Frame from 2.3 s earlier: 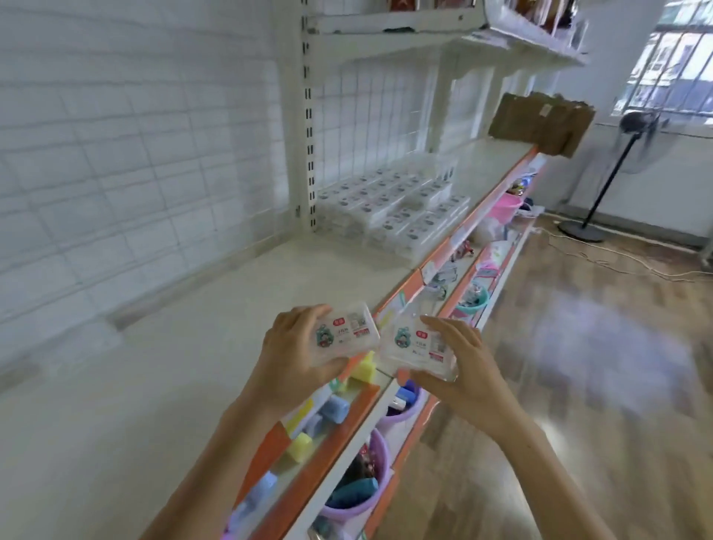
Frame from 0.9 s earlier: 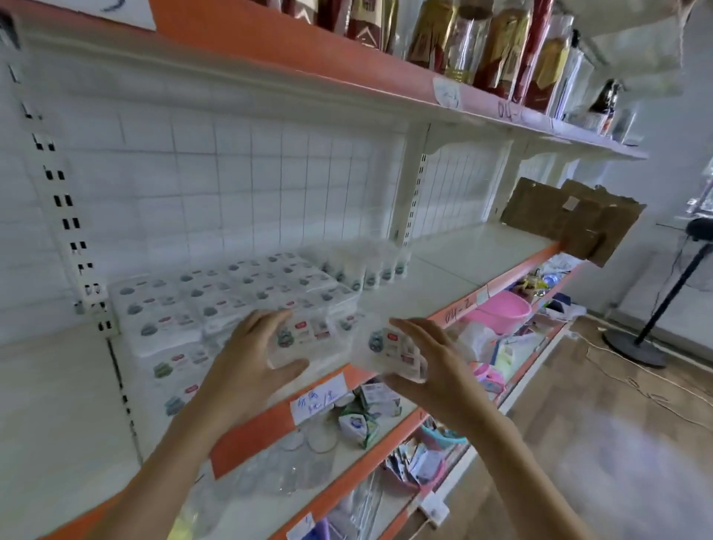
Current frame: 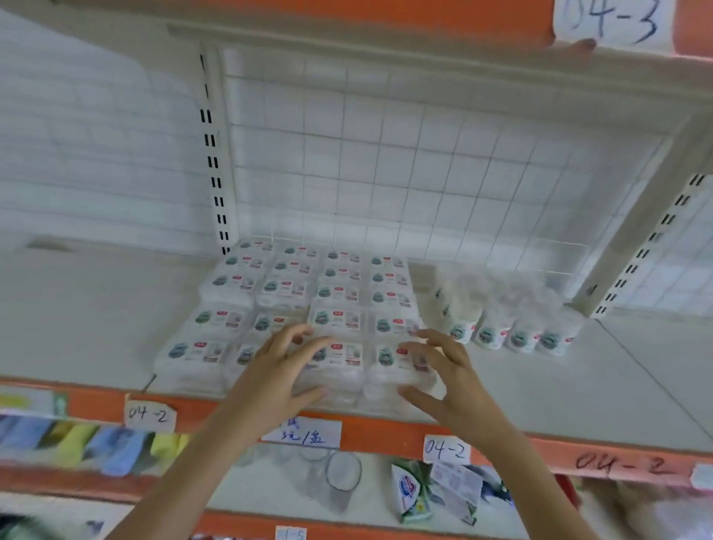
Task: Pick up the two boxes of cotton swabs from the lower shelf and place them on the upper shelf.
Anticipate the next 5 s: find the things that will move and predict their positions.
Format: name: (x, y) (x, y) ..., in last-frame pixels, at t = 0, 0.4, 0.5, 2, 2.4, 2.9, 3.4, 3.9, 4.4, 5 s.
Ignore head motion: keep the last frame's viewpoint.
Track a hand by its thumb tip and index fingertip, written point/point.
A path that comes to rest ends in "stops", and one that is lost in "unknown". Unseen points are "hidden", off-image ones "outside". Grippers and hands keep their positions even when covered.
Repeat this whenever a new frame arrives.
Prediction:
clear cotton swab box: hidden hidden hidden hidden (10, 241) (10, 241) (10, 241) (10, 243) outside outside
left hand: (331, 393)/(335, 340) (329, 387)/(332, 336) (330, 386)/(331, 335) outside outside outside outside outside outside outside
right hand: (399, 387)/(397, 345) (396, 390)/(393, 346) (398, 391)/(394, 345) outside outside outside outside outside outside outside

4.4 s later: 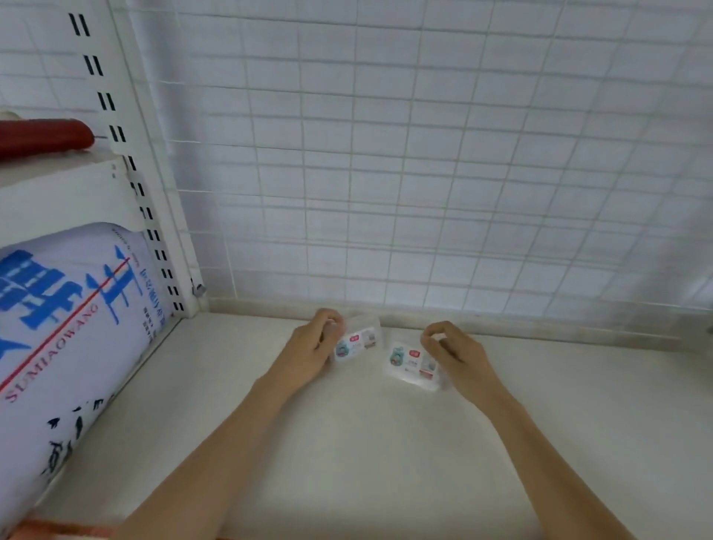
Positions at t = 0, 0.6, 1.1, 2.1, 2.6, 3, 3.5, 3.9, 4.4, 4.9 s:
clear cotton swab box: (356, 340) (364, 362) (379, 367) outside outside outside outside outside outside outside
clear cotton swab box: (414, 365) (424, 370) (468, 379) hidden hidden outside outside outside outside outside
left hand: (343, 326)/(345, 328) (357, 348)/(359, 351) (374, 393)/(376, 345) outside outside outside outside outside outside outside
right hand: (425, 338)/(424, 344) (415, 378)/(418, 351) (457, 406)/(468, 351) unknown

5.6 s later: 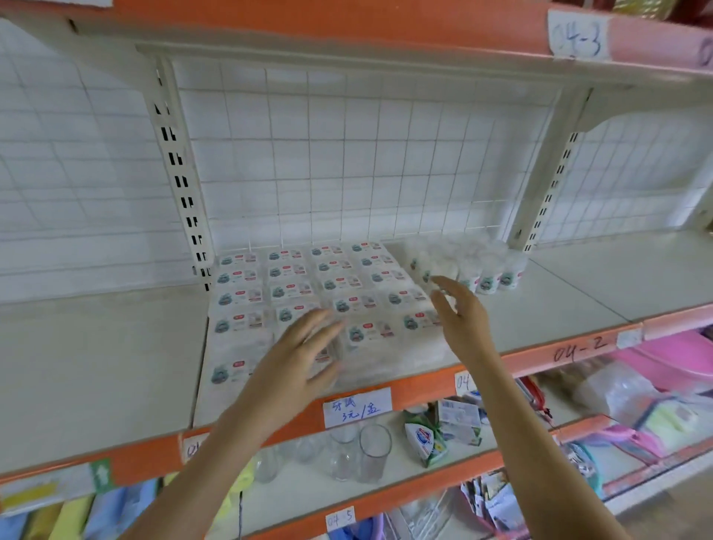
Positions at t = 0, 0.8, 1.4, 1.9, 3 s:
left hand: (348, 361)/(348, 315) (372, 360)/(357, 324) (395, 335)/(370, 292) (460, 267)/(449, 248) (507, 262)/(493, 247)
right hand: (432, 290)/(430, 275) (429, 322)/(426, 313) (452, 308)/(447, 287) (482, 266)/(467, 251) (523, 259)/(508, 252)

